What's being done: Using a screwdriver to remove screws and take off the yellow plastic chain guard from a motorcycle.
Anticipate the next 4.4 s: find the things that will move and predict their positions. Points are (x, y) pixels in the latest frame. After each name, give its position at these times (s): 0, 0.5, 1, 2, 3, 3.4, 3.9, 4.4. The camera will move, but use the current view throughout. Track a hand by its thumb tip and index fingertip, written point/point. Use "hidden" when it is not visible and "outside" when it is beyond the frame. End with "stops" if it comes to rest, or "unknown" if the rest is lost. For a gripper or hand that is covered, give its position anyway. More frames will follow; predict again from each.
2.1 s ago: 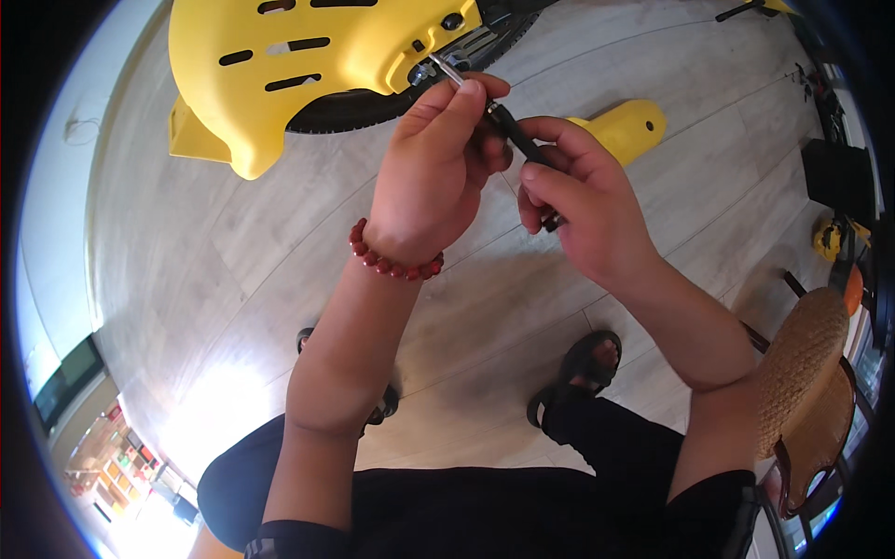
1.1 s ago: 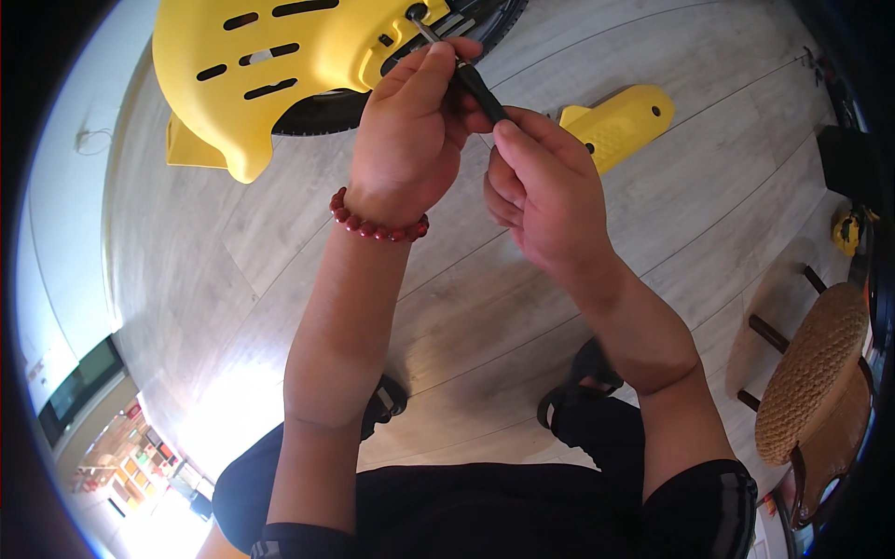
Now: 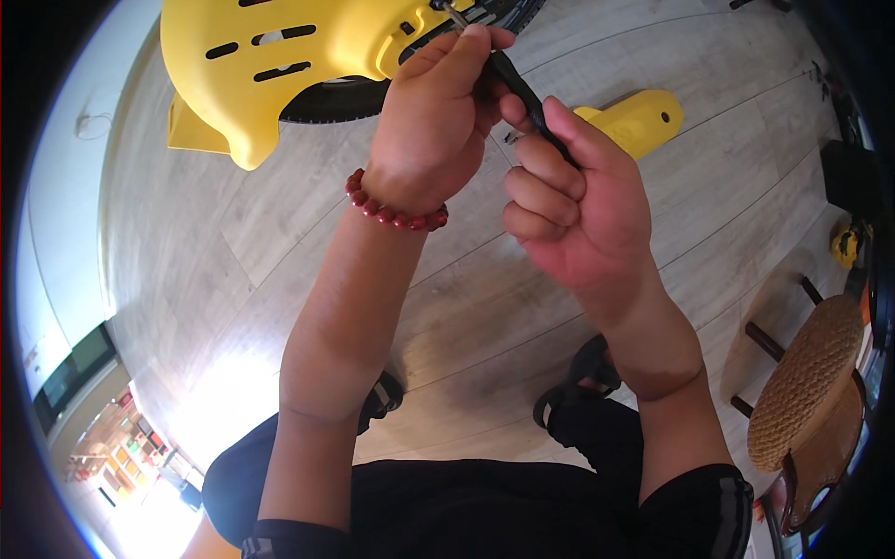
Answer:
black-handled screwdriver: (512, 78) (526, 63) (522, 75) (527, 73) (509, 91) (508, 110) (501, 93) (451, 96)
left hand: (469, 33)/(513, 44) (488, 27)/(528, 45) (474, 30)/(516, 34) (496, 33)/(530, 31) (496, 60)/(519, 44) (490, 59)/(504, 40) (464, 51)/(485, 34) (409, 44)/(442, 28)
right hand: (554, 105)/(518, 109) (551, 95)/(552, 116) (529, 120)/(541, 105) (539, 155)/(554, 83) (521, 183)/(529, 115) (523, 189)/(537, 141) (510, 201)/(521, 140) (463, 196)/(500, 90)

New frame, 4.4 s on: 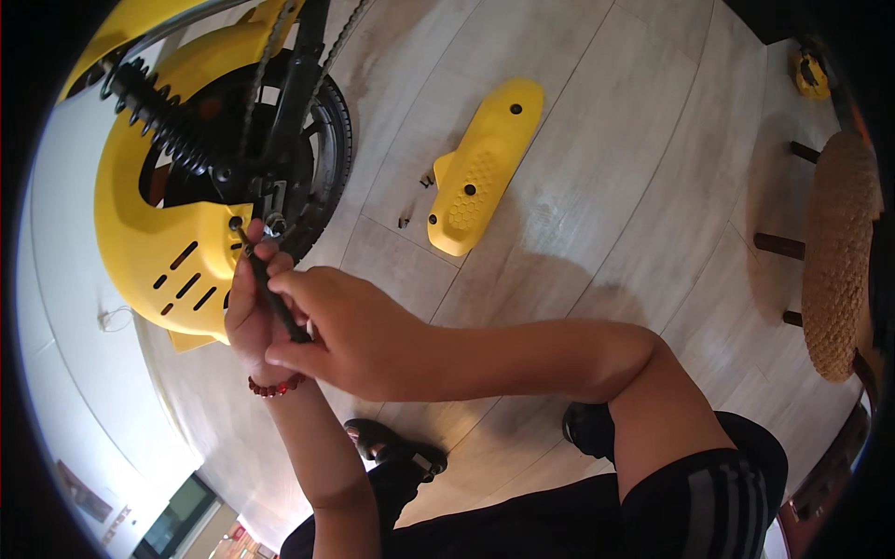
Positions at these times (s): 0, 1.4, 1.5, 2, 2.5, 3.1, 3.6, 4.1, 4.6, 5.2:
black-handled screwdriver: (268, 285) (283, 269) (288, 267) (291, 271) (294, 249) (310, 243) (305, 261) (301, 254) (304, 247) (313, 249)
left hand: (239, 261)/(258, 223) (260, 252)/(278, 217) (264, 244)/(283, 213) (266, 246)/(277, 216) (268, 237)/(276, 204) (271, 235)/(281, 206) (270, 248)/(275, 208) (277, 237)/(279, 208) (270, 238)/(275, 202) (269, 230)/(277, 197)
right hand: (284, 355)/(277, 274) (329, 348)/(300, 278) (329, 340)/(294, 285) (313, 320)/(307, 263) (327, 291)/(311, 249) (350, 289)/(352, 250) (335, 279)/(336, 289) (328, 274)/(337, 268) (339, 280)/(334, 280) (336, 298)/(342, 267)

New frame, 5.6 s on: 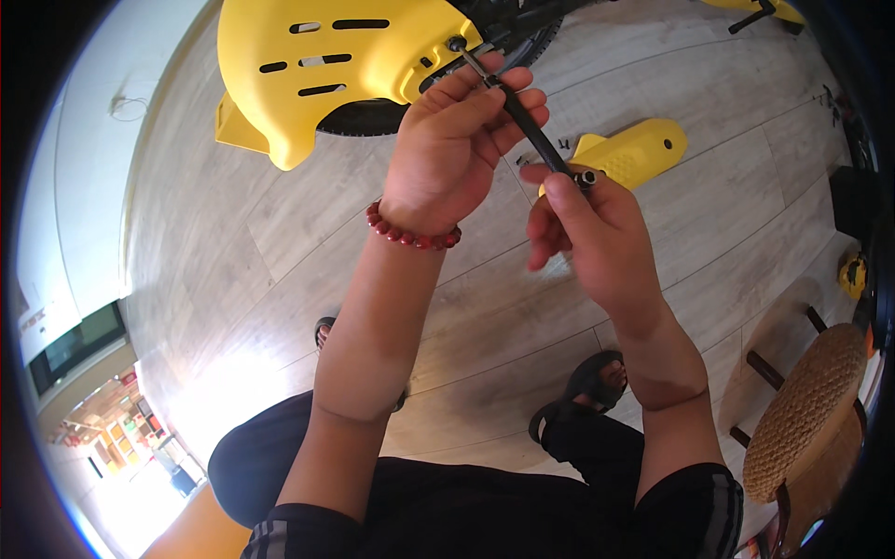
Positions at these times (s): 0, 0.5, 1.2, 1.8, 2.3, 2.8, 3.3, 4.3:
black-handled screwdriver: (526, 123) (526, 120) (525, 121) (536, 119) (541, 119) (565, 143) (698, 96) (584, 95)
small black screw: (456, 43) (456, 43) (456, 43) (456, 43) (464, 48) (470, 82) (514, 192) (420, 203)
left hand: (487, 81)/(506, 59) (484, 84)/(503, 58) (490, 82)/(514, 61) (495, 85)/(516, 61) (446, 59)/(469, 58) (451, 77)/(472, 90) (505, 192)/(507, 197) (417, 206)/(411, 203)
right hand: (545, 184)/(529, 174) (569, 172)/(520, 161) (559, 179)/(538, 152) (561, 175)/(549, 158) (570, 160)/(556, 129) (612, 160)/(597, 140) (727, 115)/(707, 87) (595, 142)/(560, 119)

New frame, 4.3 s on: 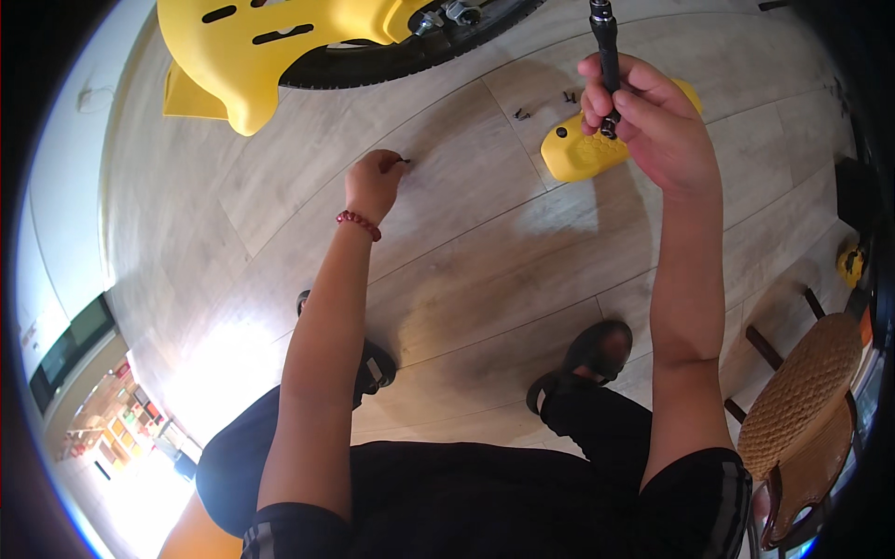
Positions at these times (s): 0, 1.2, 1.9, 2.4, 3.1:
black-handled screwdriver: (607, 42) (684, 20) outside outside (696, 2)
large yellow slotted plastic guard: (252, 25) (252, 25) outside outside outside
left hand: (402, 164)/(395, 161) (383, 128)/(383, 131) (279, 73)/(311, 55) (277, 82)/(305, 62) (265, 85)/(306, 67)
right hand: (617, 97)/(578, 67) (614, 27)/(578, 3) outside outside outside

